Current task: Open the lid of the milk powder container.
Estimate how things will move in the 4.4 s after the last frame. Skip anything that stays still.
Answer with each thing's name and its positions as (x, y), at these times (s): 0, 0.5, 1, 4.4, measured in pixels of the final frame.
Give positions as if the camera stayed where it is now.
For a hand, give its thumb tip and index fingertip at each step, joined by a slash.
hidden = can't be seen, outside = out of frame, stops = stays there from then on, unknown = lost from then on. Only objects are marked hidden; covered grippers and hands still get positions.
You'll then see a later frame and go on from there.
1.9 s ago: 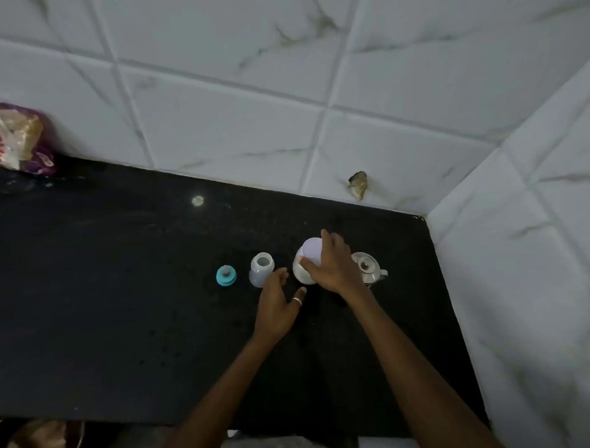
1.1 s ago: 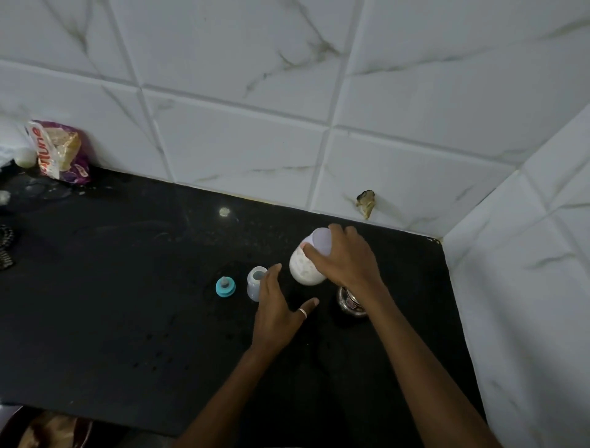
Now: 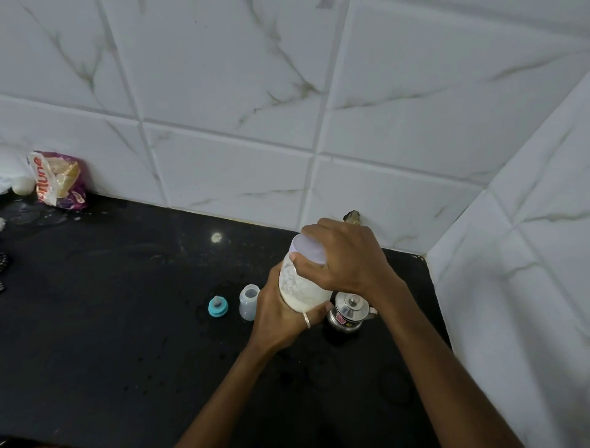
clear milk powder jar: (302, 285) (298, 281) (293, 288) (285, 312)
round lavender lid: (309, 248) (309, 248) (304, 259) (301, 294)
right hand: (295, 253)/(308, 242) (287, 249)/(317, 239) (287, 267)/(296, 230) (284, 313)/(294, 264)

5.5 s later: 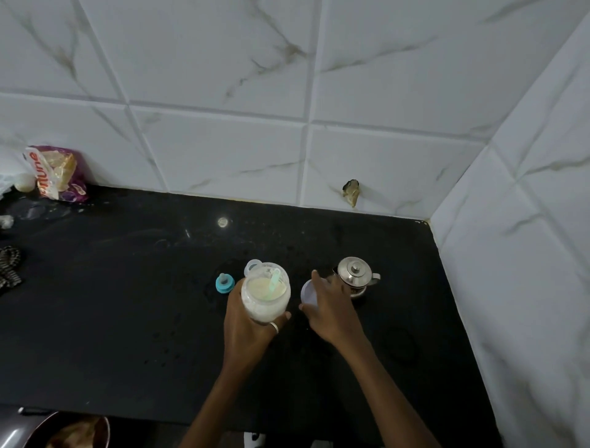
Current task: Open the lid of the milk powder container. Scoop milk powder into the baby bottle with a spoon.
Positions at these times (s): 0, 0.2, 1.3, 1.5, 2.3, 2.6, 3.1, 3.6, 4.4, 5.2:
clear milk powder jar: (265, 293) (263, 296) (277, 277) (279, 274) (279, 271) (281, 274) (279, 275) (281, 279) (297, 269) (296, 259)
round lavender lid: (310, 294) (308, 303) (316, 312) stops
pale green measuring spoon: (275, 280) (270, 284) (296, 269) (293, 271) (295, 276) (295, 274) (295, 270) (306, 265) (325, 244) (333, 247)
right hand: (300, 304)/(315, 269) (299, 313)/(312, 282) (300, 265)/(292, 255) (309, 268)/(296, 257) (315, 288)/(299, 285) (296, 280)/(289, 284) (315, 265)/(311, 261) (328, 263)/(324, 258) (347, 248)/(346, 242) (353, 252)/(351, 247)

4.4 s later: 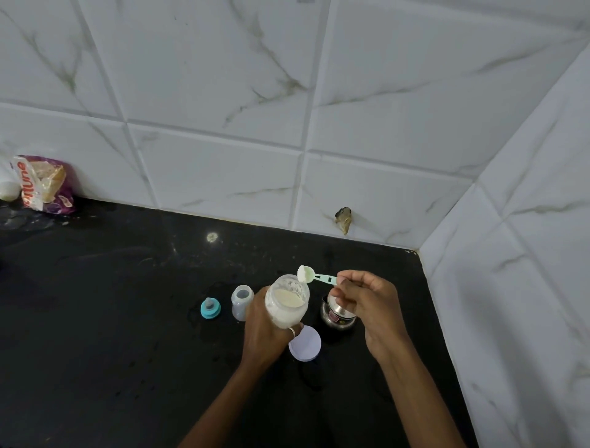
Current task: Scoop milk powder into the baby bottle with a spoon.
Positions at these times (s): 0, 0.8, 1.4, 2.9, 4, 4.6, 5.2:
pale green measuring spoon: (316, 276) (327, 281) (313, 271) (271, 231) (244, 234) (238, 236) (239, 238)
translucent baby bottle: (242, 302) (242, 302) (242, 302) (226, 262) (215, 251) stops
left hand: (299, 323)/(291, 304) (308, 315)/(292, 289) (291, 347)/(264, 313) (247, 271)/(227, 251) (240, 260)/(213, 234) stops
right hand: (339, 281)/(337, 275) (345, 285)/(342, 280) (331, 275)/(330, 270) (290, 231)/(289, 228) (264, 228)/(259, 224) (260, 237)/(255, 231) (268, 237)/(257, 232)

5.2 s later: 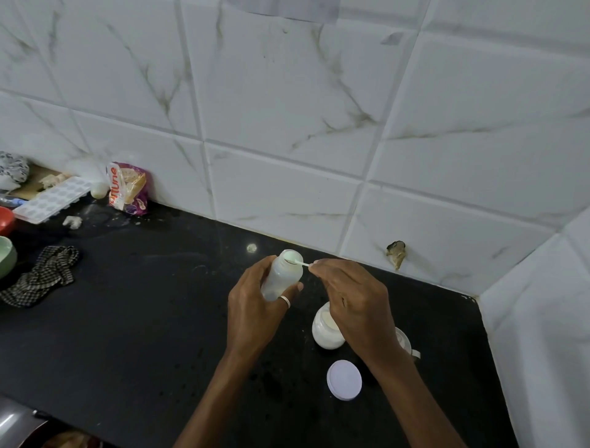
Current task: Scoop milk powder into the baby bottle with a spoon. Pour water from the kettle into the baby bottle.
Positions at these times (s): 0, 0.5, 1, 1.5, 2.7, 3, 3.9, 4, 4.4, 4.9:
pale green measuring spoon: (300, 263) (308, 265) (315, 266) (345, 274) (336, 315) stops
translucent baby bottle: (281, 274) (284, 278) (289, 281) (288, 288) (291, 298) (304, 300) (333, 314) (339, 314) (353, 320) (347, 327)
left hand: (300, 285)/(277, 257) (302, 289)/(280, 261) (307, 294)/(288, 264) (305, 300)/(287, 274) (307, 311)/(287, 283) (319, 313)/(301, 283) (346, 330)/(330, 298) (351, 330)/(334, 299) (366, 334)/(348, 303) (360, 343)/(340, 311)
right hand: (332, 269)/(319, 261) (333, 266)/(330, 260) (342, 269)/(339, 266) (370, 280)/(369, 275) (341, 314)/(336, 306) (348, 299)/(350, 288) (416, 338)/(411, 341) (413, 338)/(409, 349) (412, 336)/(412, 361) (410, 332)/(405, 354)

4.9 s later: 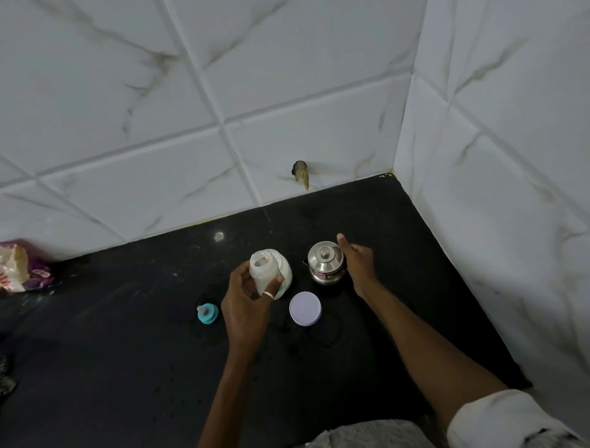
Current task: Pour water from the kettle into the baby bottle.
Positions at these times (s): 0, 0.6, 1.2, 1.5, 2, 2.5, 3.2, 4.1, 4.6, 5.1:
translucent baby bottle: (265, 272) (260, 276) (185, 252) (121, 233) (45, 202) (51, 204) (63, 208) (68, 210) (85, 211) (76, 212)
small steel kettle: (326, 262) (317, 246) (221, 221) (140, 208) (28, 156) outside (5, 146) outside outside outside
left hand: (280, 279)/(252, 262) (277, 281)/(248, 265) (206, 258)/(174, 238) (148, 244)/(108, 219) (74, 213)/(28, 177) (71, 213)/(44, 175) (84, 217)/(53, 181) (95, 219)/(56, 185) (110, 218)/(73, 188) (103, 221)/(66, 191)
right hand: (337, 238)/(341, 258) (329, 207)/(342, 233) (238, 169)/(251, 181) (168, 148)/(201, 162) (47, 65)/(108, 93) (14, 47)/(85, 74) (19, 59)/(87, 72) (13, 53)/(65, 58) (9, 51)/(57, 53) (9, 49)/(58, 50)

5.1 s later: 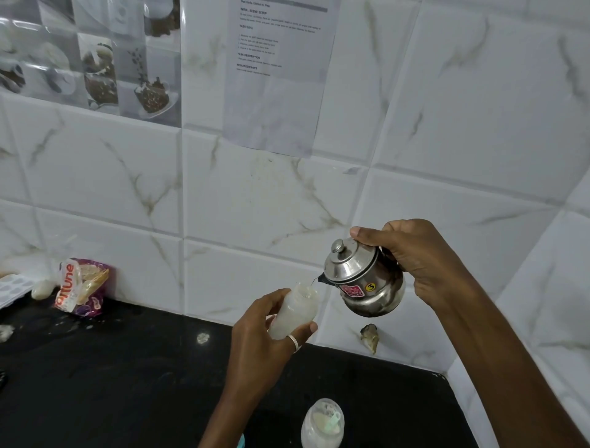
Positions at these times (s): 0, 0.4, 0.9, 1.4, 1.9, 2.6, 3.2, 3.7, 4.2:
translucent baby bottle: (294, 311) (296, 310) (292, 312) (291, 314) (288, 323) (288, 330) (287, 333) stops
small steel kettle: (363, 278) (363, 278) (363, 280) (361, 285) (360, 290) (361, 294) (361, 297) (357, 302) (354, 301)
left hand: (314, 330)/(292, 293) (315, 330)/(293, 293) (313, 328)/(290, 293) (310, 330)/(287, 293) (307, 335)/(284, 301) (305, 340)/(283, 307) (304, 343)/(281, 308) (302, 345)/(281, 310) (299, 346)/(278, 310)
right hand: (352, 228)/(386, 245) (352, 228)/(387, 246) (351, 230)/(388, 248) (349, 235)/(386, 252) (345, 242)/(382, 254) (345, 246)/(379, 259) (346, 249)/(370, 260) (342, 255)/(373, 272) (340, 255)/(372, 271)

